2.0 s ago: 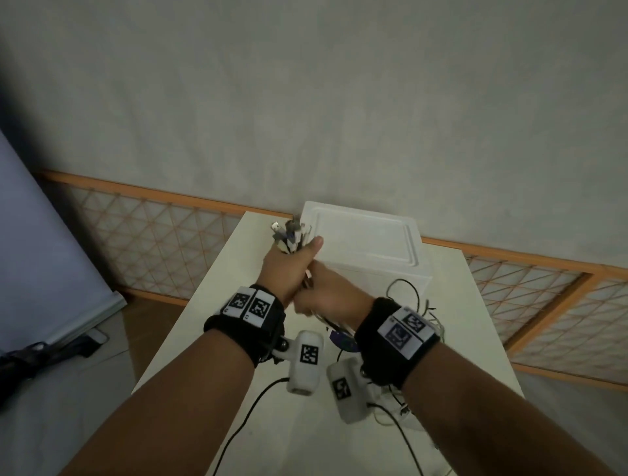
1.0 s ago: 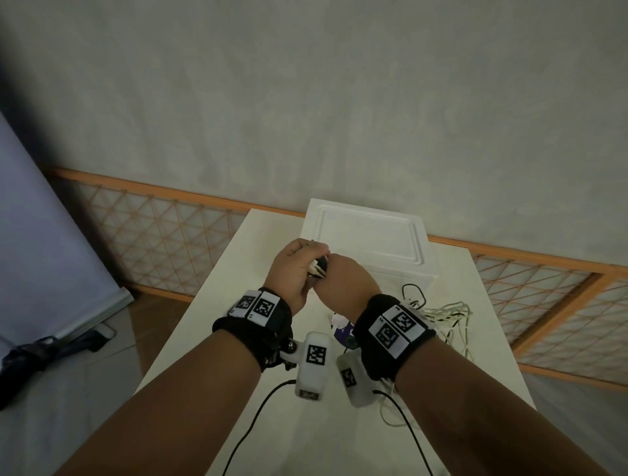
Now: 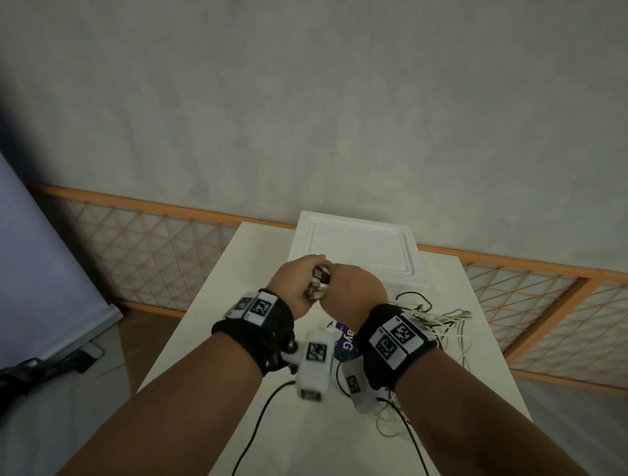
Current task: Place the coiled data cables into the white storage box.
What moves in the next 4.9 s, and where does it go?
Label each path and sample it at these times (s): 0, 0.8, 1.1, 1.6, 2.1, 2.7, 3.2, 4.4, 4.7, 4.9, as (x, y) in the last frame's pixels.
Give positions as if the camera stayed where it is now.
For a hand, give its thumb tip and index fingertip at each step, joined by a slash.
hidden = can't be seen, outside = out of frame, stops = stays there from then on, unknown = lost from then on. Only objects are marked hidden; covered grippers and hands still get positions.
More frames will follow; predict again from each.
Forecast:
bundle of black and white data cables: (320, 282) (323, 279) (317, 284) (315, 313) (325, 311) (336, 318) (344, 303) (360, 306) (342, 290) (341, 300)
left hand: (320, 255)/(330, 265) (315, 243)/(336, 257) (319, 255)/(336, 264) (326, 326)/(336, 265) (314, 318)/(325, 295) (338, 358)/(340, 285) (360, 320)/(341, 331) (390, 363)/(393, 375) (383, 311)/(401, 273) (381, 323)/(404, 314)
right hand: (328, 285)/(323, 281) (326, 286)/(322, 280) (323, 286)/(317, 276) (318, 304)/(315, 300) (322, 325)/(330, 325) (352, 317)/(360, 318) (352, 299)/(356, 293) (344, 252)/(360, 270) unknown

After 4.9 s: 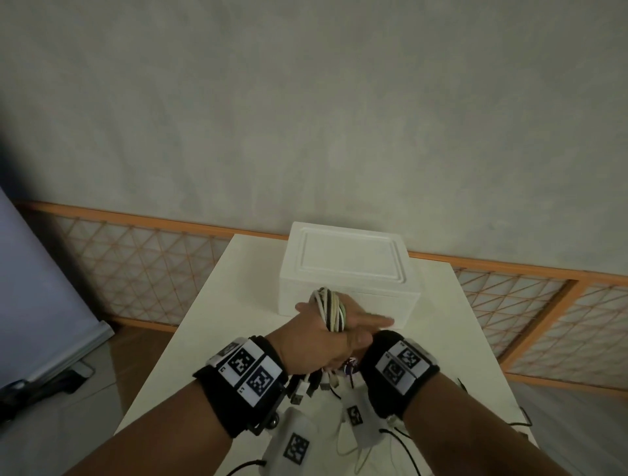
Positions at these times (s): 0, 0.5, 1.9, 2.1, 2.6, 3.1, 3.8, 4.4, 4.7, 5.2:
bundle of black and white data cables: (331, 312) (320, 325) (322, 311) (325, 313) (338, 309) (312, 301) (317, 323) (296, 316) (277, 307) (285, 288)
left hand: (371, 334)/(393, 324) (301, 317)/(307, 309) (299, 302)/(304, 301) (284, 298)/(285, 301) (366, 357)/(390, 352) (332, 310)/(357, 278) (325, 376)/(327, 323) (259, 308)/(263, 310) (252, 305)/(255, 307) (250, 287)/(256, 287)

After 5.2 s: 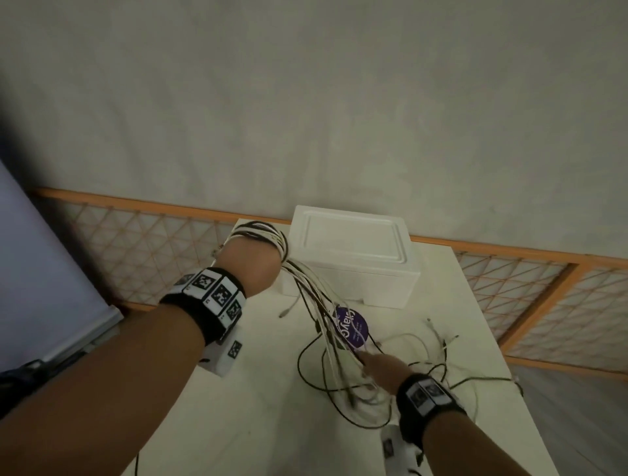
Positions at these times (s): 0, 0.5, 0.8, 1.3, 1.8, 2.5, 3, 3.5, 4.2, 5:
bundle of black and white data cables: (289, 265) (277, 245) (302, 247) (260, 227) (302, 242) (256, 258) (331, 282) (326, 298) (347, 298) (309, 278)
left hand: (256, 262)/(262, 261) (255, 241)/(256, 243) (268, 250)/(280, 248) (226, 226)/(235, 224) (271, 249)/(281, 247) (233, 254)/(234, 254) (304, 300)/(312, 300) (339, 318)/(338, 322) (381, 327)/(391, 328) (343, 292)/(364, 264)
right hand: (362, 366)/(364, 363) (408, 365)/(410, 340) (333, 262)/(320, 280) (392, 392)/(388, 366) (323, 260)/(339, 225) (492, 378)/(477, 362) (327, 344)/(332, 327) (369, 297)/(373, 290) (329, 271)/(328, 278) (328, 313)/(323, 315)

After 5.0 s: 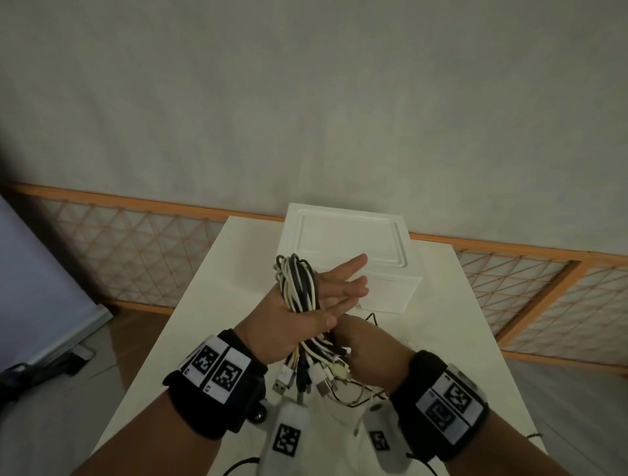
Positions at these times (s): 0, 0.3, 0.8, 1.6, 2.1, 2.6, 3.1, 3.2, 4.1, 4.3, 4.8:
bundle of black and white data cables: (301, 299) (295, 298) (309, 309) (314, 320) (299, 326) (304, 327) (256, 314) (259, 313) (251, 304) (247, 291) (303, 321)
left hand: (340, 318)/(364, 288) (337, 326)/(340, 334) (331, 334)/(341, 342) (324, 338)/(321, 341) (328, 365)/(311, 341) (289, 360)/(297, 353) (248, 333)/(254, 330) (257, 331)/(260, 327) (242, 324)/(247, 319) (243, 308)/(242, 308) (289, 345)/(298, 345)
right hand: (323, 338)/(317, 336) (323, 345)/(328, 346) (319, 332)/(315, 334) (320, 360)/(323, 355) (340, 385)/(341, 379) (336, 380)/(332, 368) (444, 393)/(438, 378) (420, 391)/(426, 352) (445, 418)/(426, 400) (486, 460)/(490, 449) (293, 382)/(305, 320)

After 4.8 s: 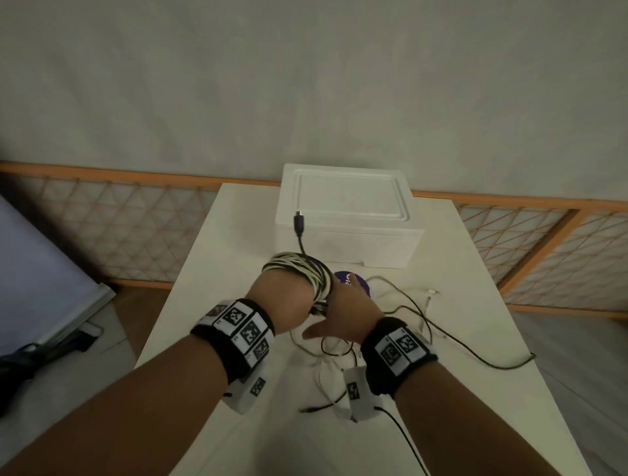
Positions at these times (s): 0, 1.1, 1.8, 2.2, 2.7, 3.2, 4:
bundle of black and white data cables: (309, 276) (316, 306) hidden hidden (289, 260) (281, 257) (271, 278)
left hand: (297, 299)/(306, 298) (339, 340)/(361, 316) unknown
right hand: (304, 334)/(310, 276) (302, 275)/(302, 279) unknown

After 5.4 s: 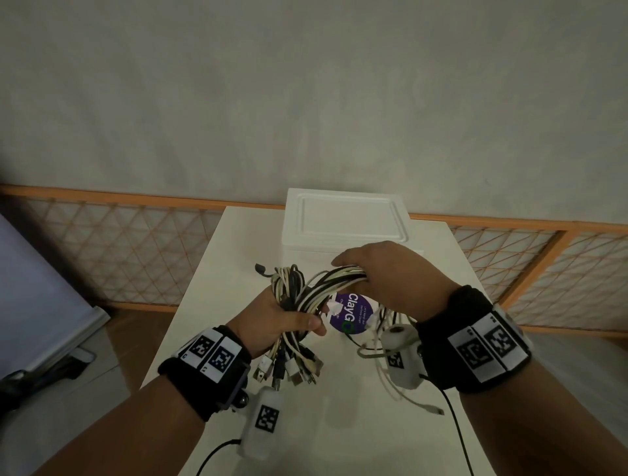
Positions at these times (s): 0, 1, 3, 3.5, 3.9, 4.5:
bundle of black and white data cables: (294, 304) (299, 294) (311, 302) (320, 287) (331, 287) (323, 294)
left hand: (322, 322)/(326, 308) (321, 321)/(346, 302) (333, 282)/(349, 239) (360, 285)/(363, 237) (364, 310)/(372, 261) (352, 315)/(358, 276)
right hand: (336, 282)/(330, 267) (328, 258)/(309, 253) (305, 316)/(296, 300) (321, 316)/(309, 289) (361, 353)/(363, 348) (368, 325)/(357, 322)

